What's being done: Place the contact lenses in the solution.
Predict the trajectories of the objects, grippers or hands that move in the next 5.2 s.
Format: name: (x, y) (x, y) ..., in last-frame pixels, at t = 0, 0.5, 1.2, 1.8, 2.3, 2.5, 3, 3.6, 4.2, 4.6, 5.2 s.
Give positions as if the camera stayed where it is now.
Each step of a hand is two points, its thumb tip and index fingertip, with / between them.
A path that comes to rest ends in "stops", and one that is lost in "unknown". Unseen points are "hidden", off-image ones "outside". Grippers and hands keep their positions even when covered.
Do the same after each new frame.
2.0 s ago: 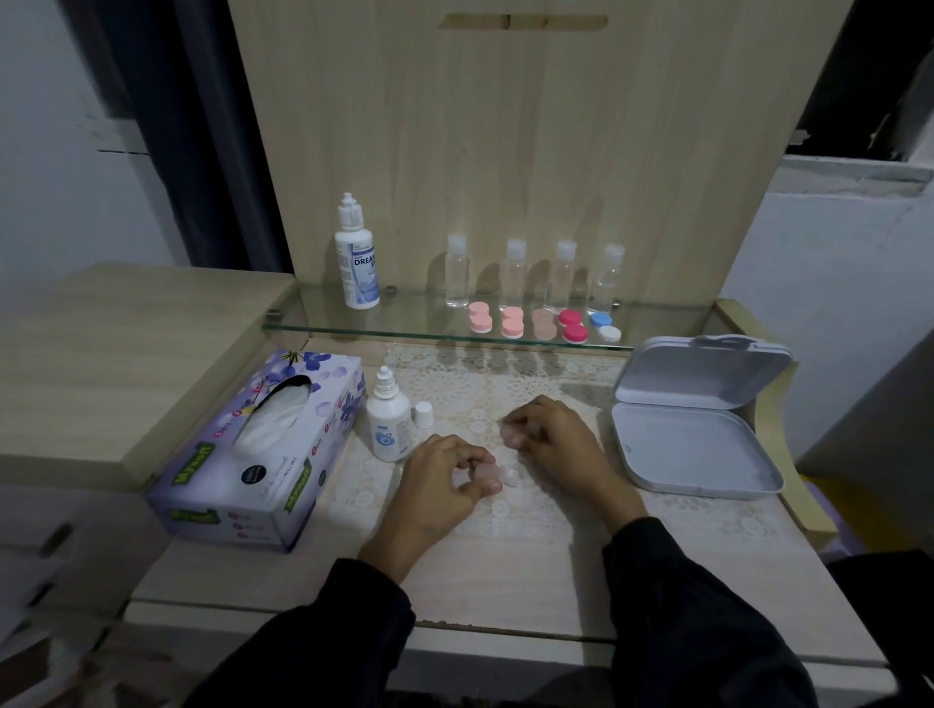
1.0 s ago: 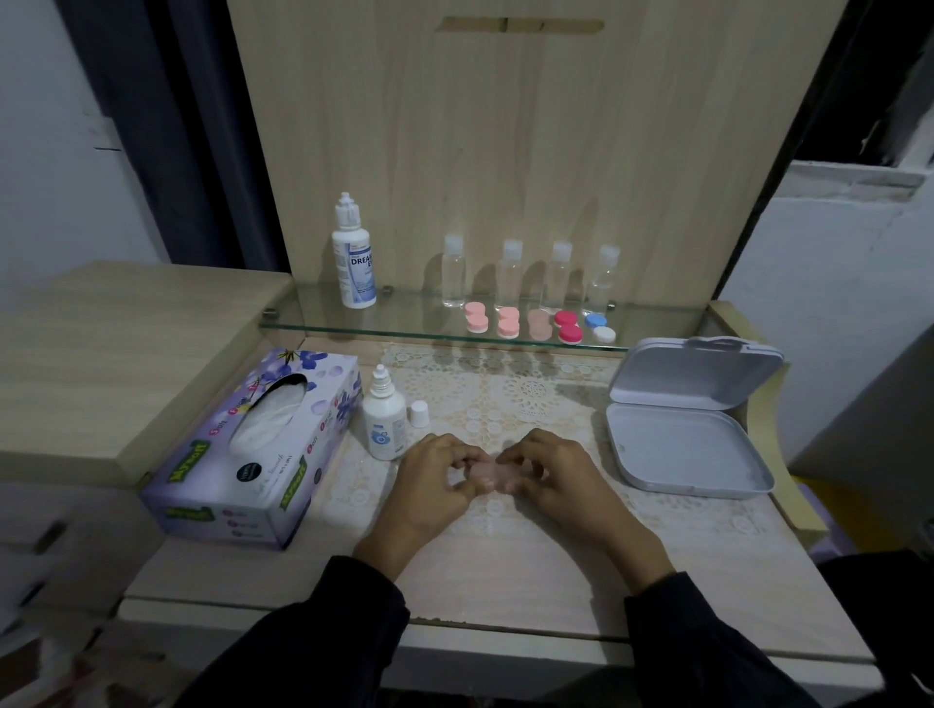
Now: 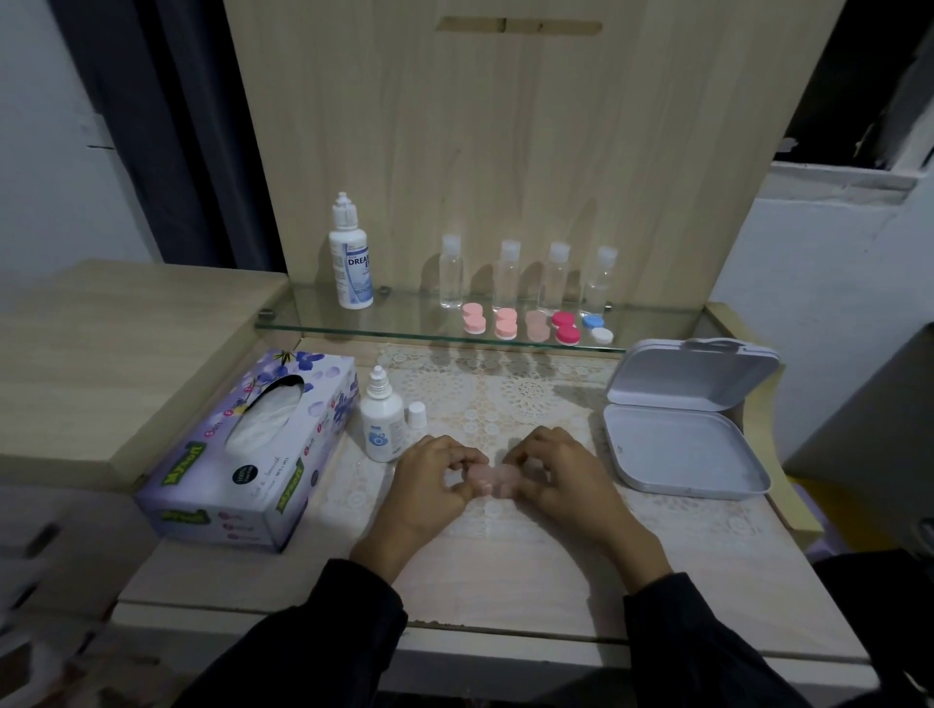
dusty pink contact lens case: (492, 477) (492, 478) (488, 474) (461, 356) (442, 314) stops
dusty pink lens case cap: (506, 474) (505, 475) (503, 474) (467, 364) (440, 318) stops
white contact lens case base: (474, 323) (474, 323) (474, 323) (474, 323) (472, 319) (471, 318) (486, 417) (491, 481) stops
light pink lens case cap: (473, 309) (473, 309) (473, 309) (473, 309) (470, 308) (469, 308) (473, 407) (477, 473) (476, 472) (477, 469) (468, 449)
light pink lens case cap: (474, 321) (474, 321) (474, 321) (474, 321) (484, 359) (489, 374) (500, 416) (505, 475) stops
left hand: (493, 483)/(490, 457) (491, 484)/(490, 457) (478, 482)/(461, 436) (459, 481)/(441, 435) (456, 479)/(441, 430) (456, 479)/(444, 431) (456, 484)/(445, 437) (478, 475)/(487, 454) (497, 480)/(472, 461) (493, 479)/(472, 462) (490, 483)/(484, 452)
right hand: (498, 487)/(505, 461) (492, 490)/(505, 461) (494, 488)/(496, 460) (456, 366)/(473, 363) (433, 317)/(465, 311) (455, 313)/(495, 314) (491, 421)/(500, 409) (503, 486)/(497, 466) stops

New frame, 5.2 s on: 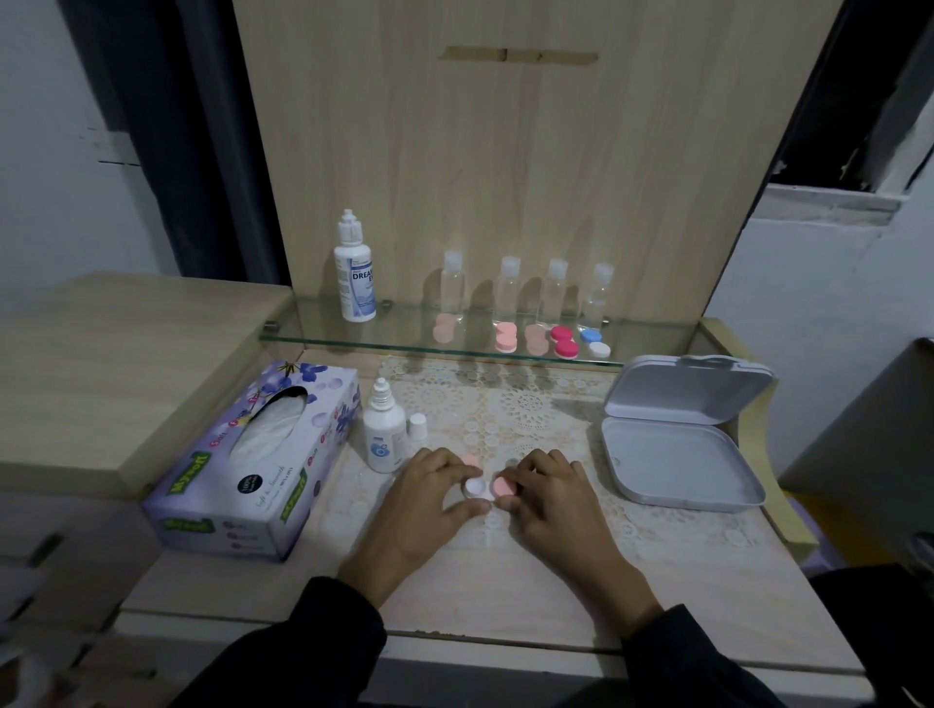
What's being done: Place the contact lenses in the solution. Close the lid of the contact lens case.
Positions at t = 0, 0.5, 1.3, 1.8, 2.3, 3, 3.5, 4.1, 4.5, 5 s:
white contact lens case base: (489, 489) (486, 488) (486, 489) (488, 490) (524, 463) (661, 446) (495, 491) (487, 496) stops
light pink lens case cap: (504, 486) (500, 485) (500, 484) (508, 459) stops
white tissue: (269, 429) (269, 429) (269, 429) (269, 429) (269, 429) (269, 429) (269, 429) (286, 408) (281, 410) (363, 410)
left hand: (490, 494)/(484, 464) (481, 489)/(477, 468) (484, 490)/(479, 467) (485, 494)/(477, 473) (480, 492)/(458, 441) (478, 494)/(458, 441) (455, 484)/(462, 454) (285, 412)/(280, 422) (270, 380)/(273, 384) (345, 417)/(365, 406)
right hand: (504, 499)/(500, 482) (480, 495)/(502, 486) (489, 499)/(499, 475) (518, 470)/(510, 447) (533, 474)/(532, 456) (658, 458)/(650, 437) (503, 497)/(507, 482) (497, 508)/(499, 488) stops

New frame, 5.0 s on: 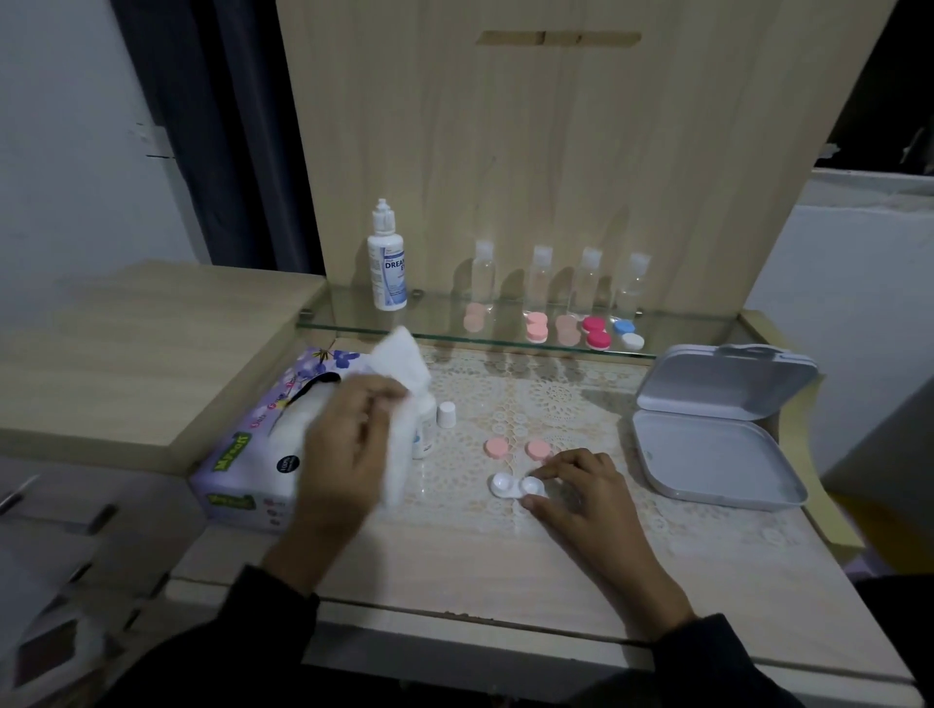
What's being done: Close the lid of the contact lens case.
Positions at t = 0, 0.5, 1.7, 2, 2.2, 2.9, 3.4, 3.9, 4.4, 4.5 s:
white tissue: (398, 394) (510, 460) (497, 465) (510, 478) (511, 472) (520, 470) (523, 497) stops
left hand: (381, 401)/(400, 391) (493, 470)/(509, 457) (502, 471)/(504, 465) (507, 494)/(510, 486) (508, 488)/(508, 481) (518, 469)/(515, 445) (515, 488)/(513, 470) stops
right hand: (526, 495)/(527, 476) (526, 494)/(533, 475) (524, 494)/(529, 477) (524, 492)/(528, 475) (525, 493)/(528, 477) (524, 466)/(525, 448) (532, 494)/(528, 487) (519, 485)/(526, 482) (523, 522)/(539, 516) (523, 520)/(538, 510)

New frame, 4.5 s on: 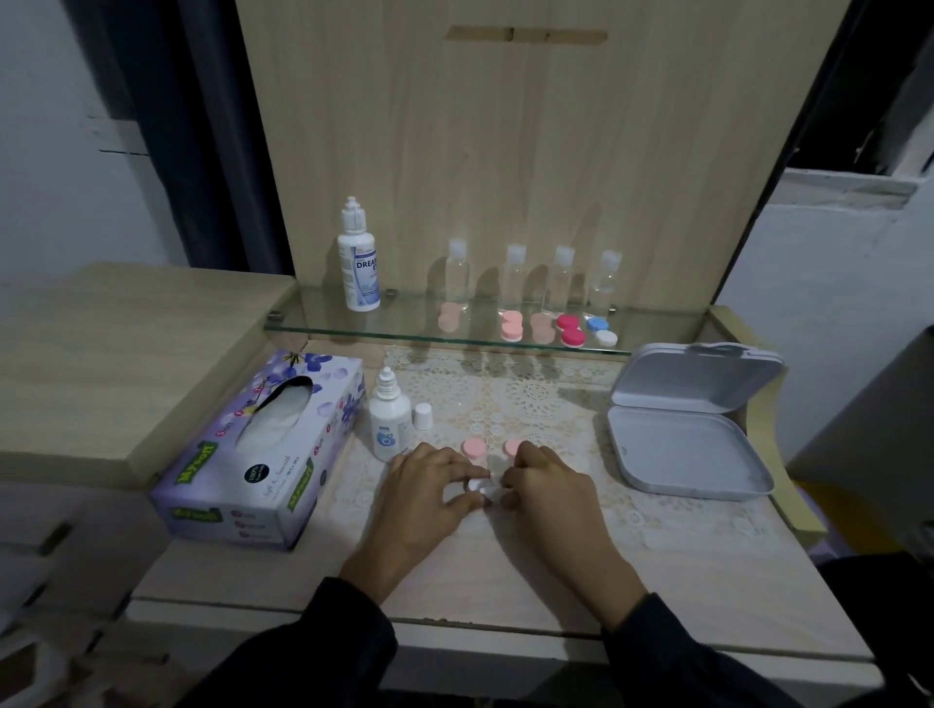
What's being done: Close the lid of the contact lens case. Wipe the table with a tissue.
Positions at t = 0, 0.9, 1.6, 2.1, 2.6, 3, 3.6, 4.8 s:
white tissue: (498, 491) (500, 480) (493, 455) (479, 461) (491, 461) (521, 455) (526, 474) (518, 444)
left hand: (488, 489)/(491, 469) (488, 496)/(480, 455) (471, 455)/(474, 479) (466, 453)/(462, 483) (467, 455)/(464, 487) (472, 457)/(479, 481) (497, 486)/(486, 484) (462, 487)/(460, 475)
right hand: (501, 520)/(516, 509) (513, 469)/(508, 470) (499, 478)/(498, 465) (488, 486)/(482, 486) (497, 484)/(499, 479) (520, 459)/(525, 466) (517, 482)/(529, 480) (517, 460)/(526, 449)

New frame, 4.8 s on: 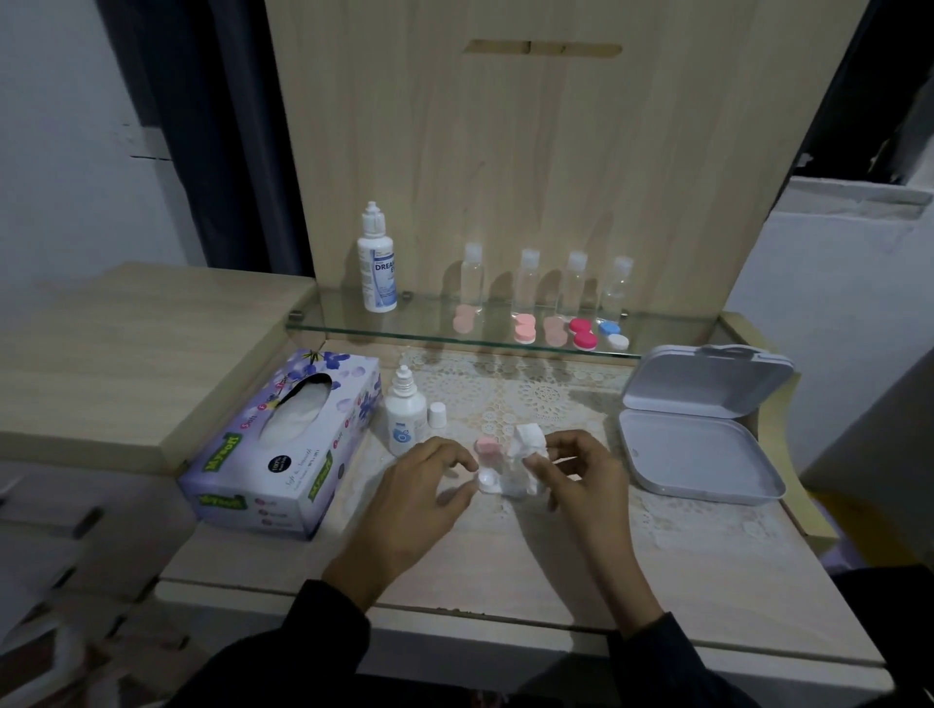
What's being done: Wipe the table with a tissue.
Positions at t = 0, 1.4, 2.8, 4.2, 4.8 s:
white tissue: (530, 442) outside hidden hidden hidden
small white lens solution bottle: (406, 416) (406, 416) (406, 416) (433, 447) (442, 464)
left hand: (474, 483)/(473, 471) outside (488, 490)/(489, 454) (440, 467)/(441, 416) (440, 479)/(460, 426)
right hand: (528, 458)/(538, 447) outside (503, 506)/(519, 465) (517, 491)/(521, 472) (516, 491)/(519, 470)

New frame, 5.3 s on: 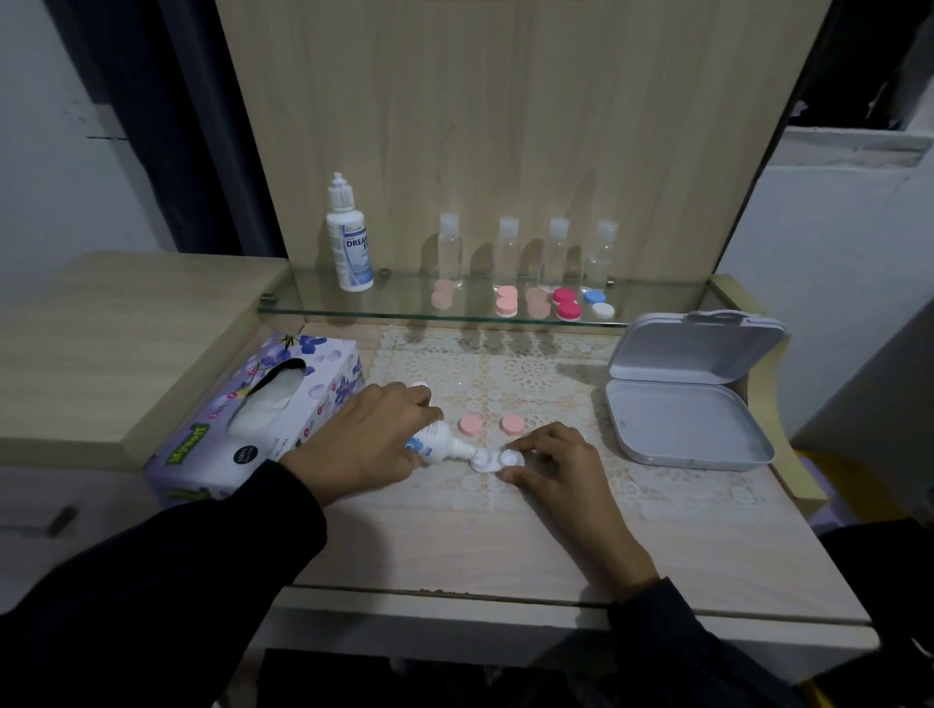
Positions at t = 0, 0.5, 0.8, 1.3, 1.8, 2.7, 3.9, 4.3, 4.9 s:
light pink lens case cap: (470, 423) (470, 423) (470, 423) (470, 423) (470, 423) (470, 423) (473, 435) (481, 457) (481, 457)
small white lens solution bottle: (428, 441) (427, 440) (429, 437) (455, 437) (456, 435) (369, 405) stops
left hand: (424, 452)/(440, 420) (424, 456)/(439, 416) (431, 453)/(442, 402) (452, 452)/(475, 409) (451, 442)/(473, 410) (391, 418)/(362, 386) (483, 439)/(487, 416) (489, 462)/(494, 440) (493, 468)/(487, 442)

